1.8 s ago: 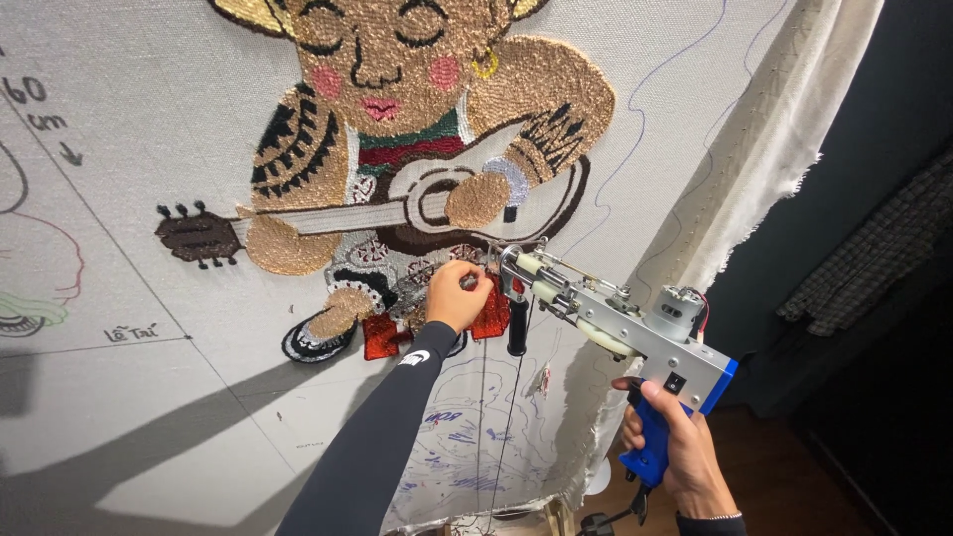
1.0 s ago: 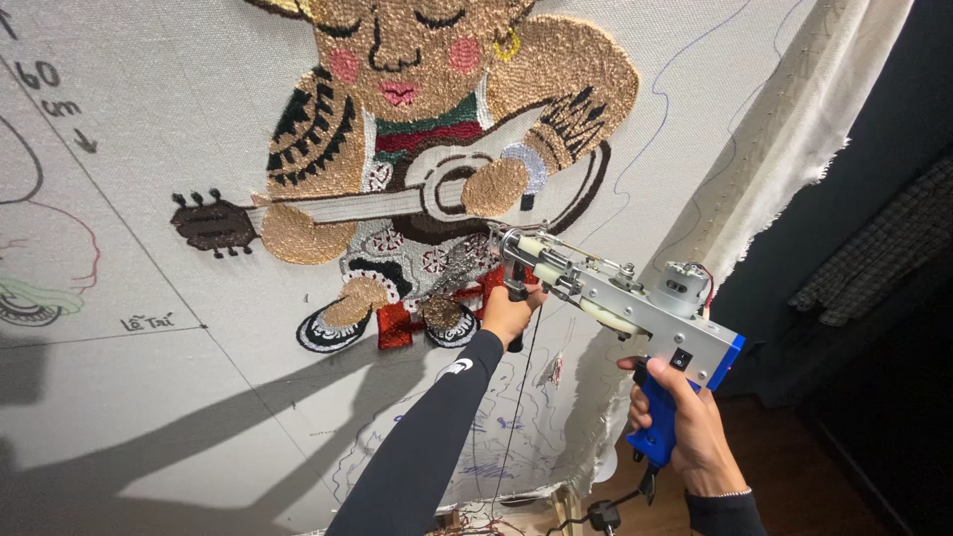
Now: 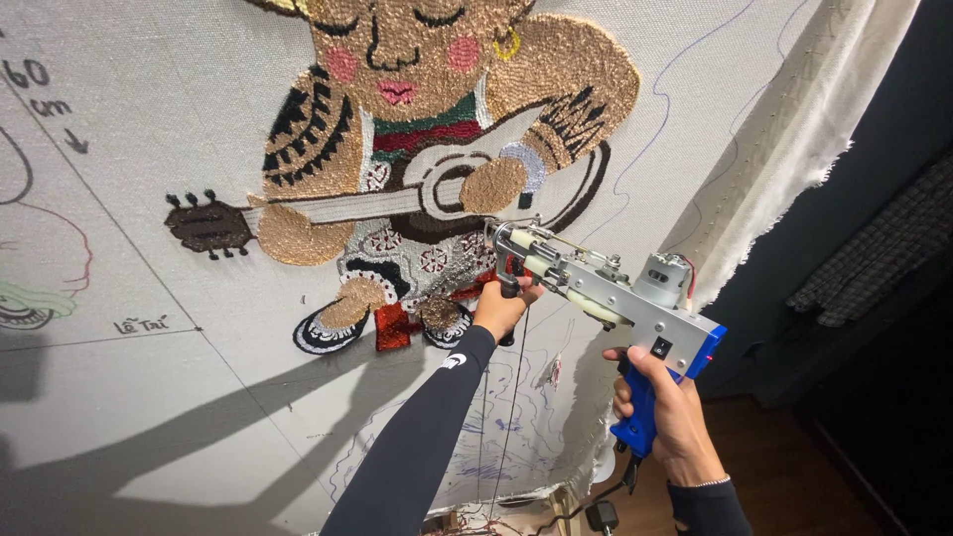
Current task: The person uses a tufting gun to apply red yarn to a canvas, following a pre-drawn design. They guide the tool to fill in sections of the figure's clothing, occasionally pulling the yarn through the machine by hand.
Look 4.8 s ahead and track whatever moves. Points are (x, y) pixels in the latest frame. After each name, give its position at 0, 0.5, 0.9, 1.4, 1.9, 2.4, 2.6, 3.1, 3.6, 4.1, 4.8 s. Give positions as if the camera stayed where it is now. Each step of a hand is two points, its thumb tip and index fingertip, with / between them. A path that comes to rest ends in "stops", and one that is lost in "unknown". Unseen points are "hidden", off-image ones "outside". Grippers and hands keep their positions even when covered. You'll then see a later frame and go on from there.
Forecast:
silver and blue tufting gun: (616, 301) (570, 299) (581, 299) (582, 298) (587, 301) (625, 313) (636, 313) (629, 312) (620, 303) (576, 303) (584, 298)
left hand: (542, 290)/(533, 285) (493, 278)/(486, 286) (485, 276)/(477, 289) (491, 273)/(481, 292) (494, 271)/(485, 293) (537, 292)/(533, 280) (543, 292)/(545, 294) (543, 299)/(540, 304) (537, 295)/(536, 296) (518, 276)/(515, 275) (516, 273)/(513, 271)
right hand: (636, 351)/(615, 355) (566, 348)/(573, 355) (577, 344)/(570, 351) (579, 345)/(576, 359) (584, 348)/(577, 358) (647, 366)/(614, 369) (656, 366)/(620, 368) (647, 363)/(614, 366) (639, 354)/(609, 360) (579, 352)/(589, 341) (586, 349)/(585, 356)

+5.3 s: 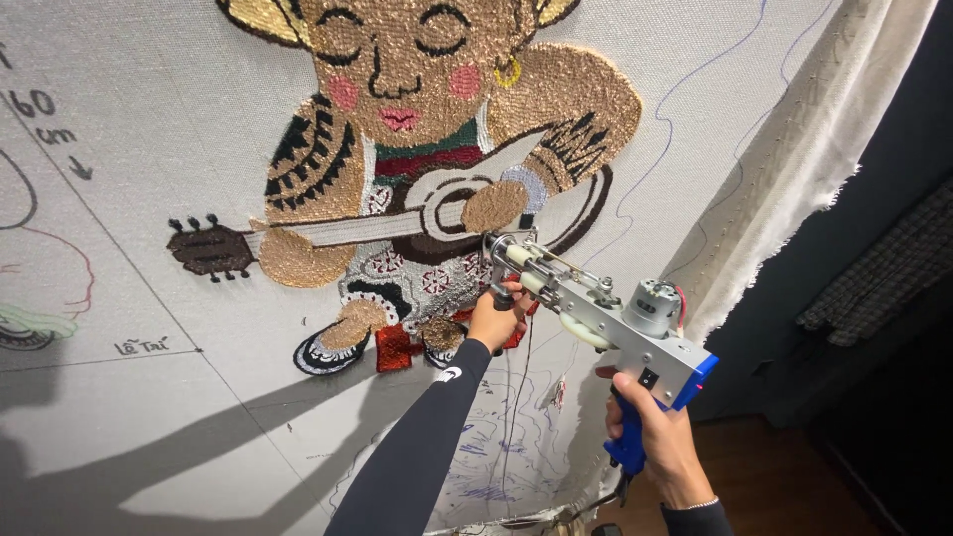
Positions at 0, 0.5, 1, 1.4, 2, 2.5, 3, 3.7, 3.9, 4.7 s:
silver and blue tufting gun: (609, 326) (641, 337) (633, 334) (625, 328) (630, 331) (617, 324) (589, 317) (589, 319) (589, 318) (642, 338)
left hand: (530, 299)/(525, 290) (557, 318)/(551, 320) (550, 323)/(547, 321) (547, 319)/(542, 316) (549, 318)/(542, 316) (539, 312)/(535, 312) (506, 296)/(508, 301) (505, 291)/(499, 306) (506, 290)/(499, 305) (554, 318)/(543, 297)
right hand: (619, 379)/(604, 376) (665, 395)/(638, 396) (656, 390)/(626, 389) (648, 384)/(620, 386) (648, 384)/(620, 385) (628, 377)/(613, 380) (589, 366)/(594, 373) (587, 368)/(585, 379) (587, 367)/(584, 378) (666, 396)/(633, 392)

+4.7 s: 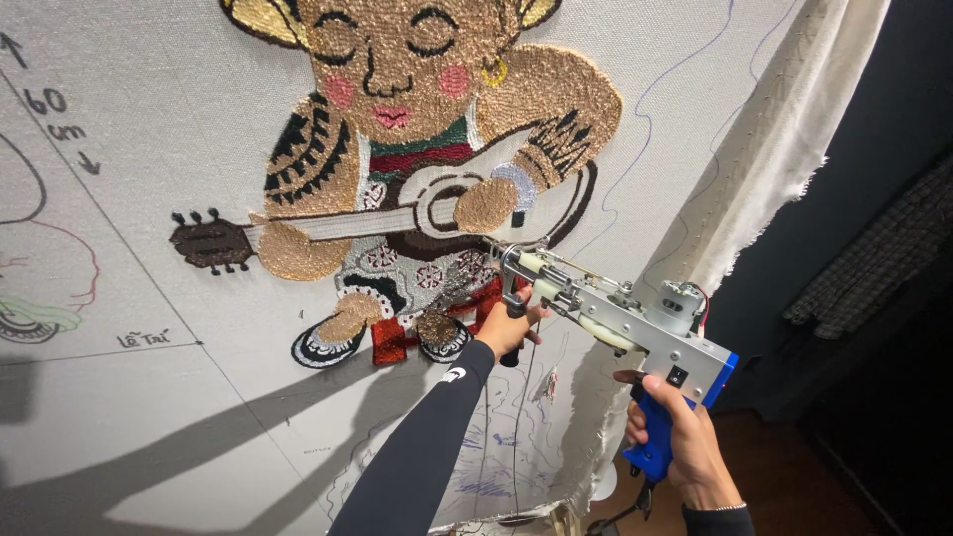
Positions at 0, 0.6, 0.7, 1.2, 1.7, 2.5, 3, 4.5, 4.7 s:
silver and blue tufting gun: (628, 326) (627, 322) (626, 320) (618, 312) (584, 309) (592, 314) (634, 325) (432, 328) (433, 327)
left hand: (544, 309)/(533, 289) (543, 308)/(541, 309) (543, 311)/(540, 314) (537, 306)/(536, 309) (504, 290)/(511, 286) (506, 290)/(513, 287) (542, 297)/(541, 291) (370, 358)/(377, 355) (371, 357)/(380, 354)
right hand: (650, 379)/(619, 377) (648, 376)/(617, 375) (646, 374)/(616, 374) (630, 364)/(607, 369) (584, 359)/(590, 368) (594, 360)/(587, 372) (658, 381)/(624, 377) (504, 229)/(503, 231) (508, 230)/(507, 234)

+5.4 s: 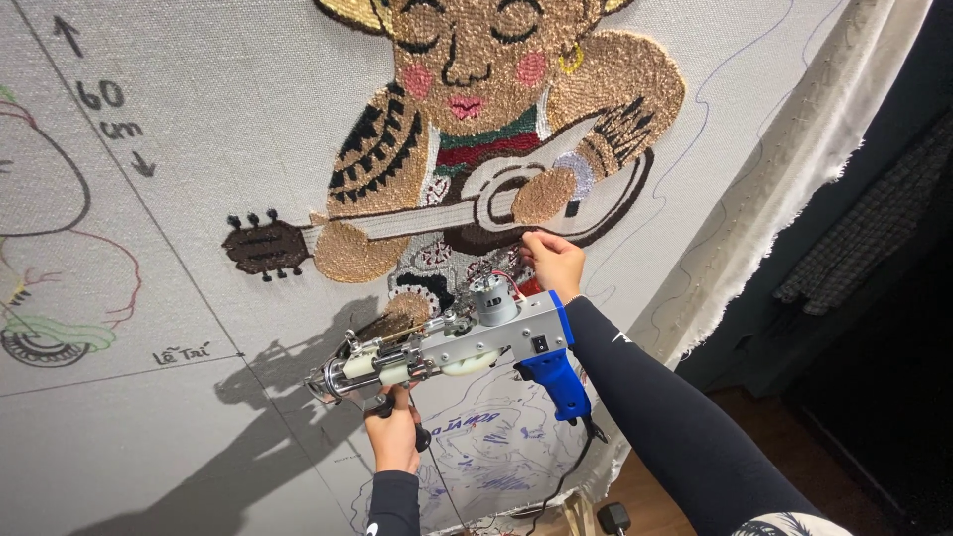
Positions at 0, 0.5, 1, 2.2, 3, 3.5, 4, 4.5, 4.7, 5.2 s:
silver and blue tufting gun: (460, 347) (456, 348) (466, 364) (486, 383) (605, 382) (669, 359) (702, 366) (705, 358) (711, 352) (710, 348)
left hand: (401, 383)/(407, 379) (399, 388)/(404, 382) (406, 401)/(412, 394) (431, 436)/(430, 433) (510, 401)/(510, 403) (574, 364)/(567, 365) (596, 356)/(591, 363) (603, 338)/(594, 343) (607, 330)/(598, 337) (605, 329)/(597, 336)
right hand: (528, 234)/(528, 233) (533, 253)/(531, 256) (539, 240)/(540, 241) (544, 259)/(545, 260) (686, 419)/(658, 424) (728, 411)/(699, 420) (756, 425)/(727, 426) (744, 417)/(721, 419) (745, 411)/(723, 413) (750, 408)/(734, 407)

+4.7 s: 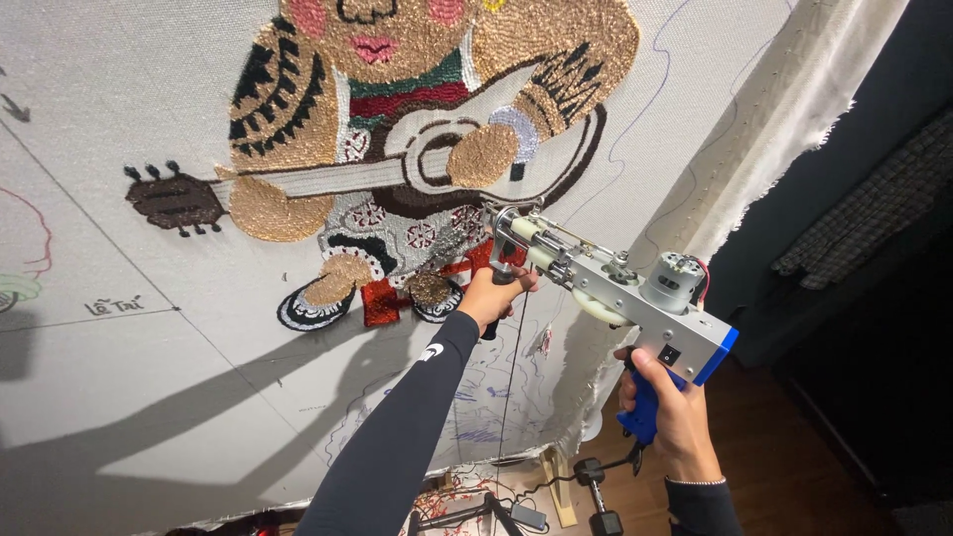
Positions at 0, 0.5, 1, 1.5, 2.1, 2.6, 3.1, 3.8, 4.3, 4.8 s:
silver and blue tufting gun: (625, 299) (624, 295) (622, 290) (599, 276) (591, 273) (620, 284) (631, 287) (600, 279) (573, 284) (574, 283)
left hand: (535, 276)/(530, 284) (533, 275)/(530, 282) (532, 272)/(528, 280) (522, 260)/(520, 265) (512, 254)/(508, 264) (525, 268)/(526, 272) (531, 270)/(531, 281) (516, 257)/(515, 268) (495, 251)/(465, 265) (486, 247)/(466, 263)
right hand: (636, 355)/(622, 356) (638, 351)/(630, 351) (637, 347)/(632, 344) (608, 326)/(602, 332) (596, 324)/(597, 324) (635, 339)/(619, 338) (648, 344)/(628, 344) (608, 336)/(605, 336) (566, 338)/(571, 343) (567, 334)/(572, 340)

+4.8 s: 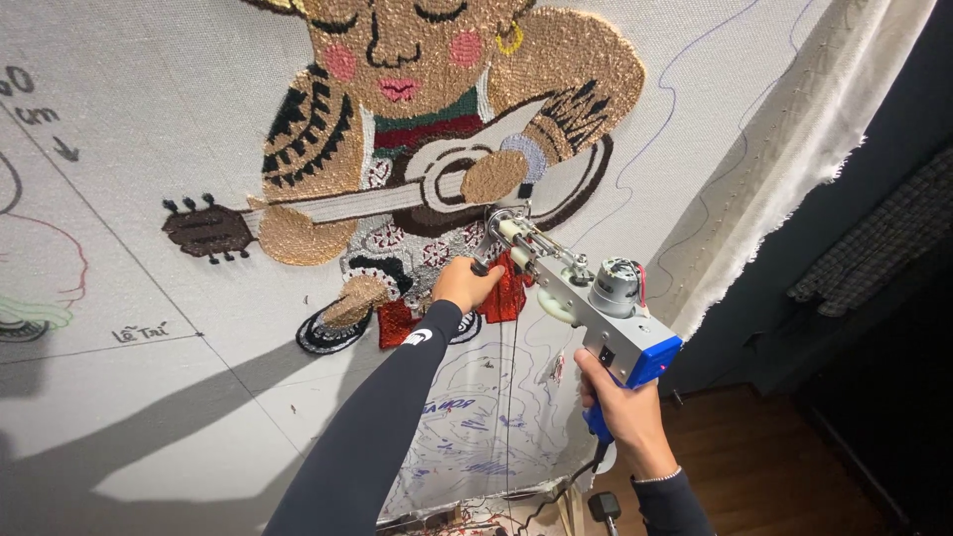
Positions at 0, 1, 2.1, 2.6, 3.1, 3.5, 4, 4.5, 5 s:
silver and blue tufting gun: (587, 307) (634, 319) (635, 317) (624, 307) (585, 304) (583, 305) (593, 309) (642, 321) (636, 320)
left hand: (501, 271)/(482, 287) (544, 288)/(543, 273) (553, 305)/(552, 307) (550, 295)/(547, 296) (521, 269)/(516, 271) (518, 266)/(515, 267) (521, 271)/(520, 270) (557, 297)/(553, 294) (552, 304)/(544, 307)
right hand: (580, 356)/(585, 363) (647, 376)/(625, 369) (653, 374)/(626, 371) (634, 361)/(617, 358) (579, 359)/(591, 350) (576, 357)/(586, 363) (588, 359)/(593, 365) (653, 378)/(634, 365) (648, 378)/(629, 368)

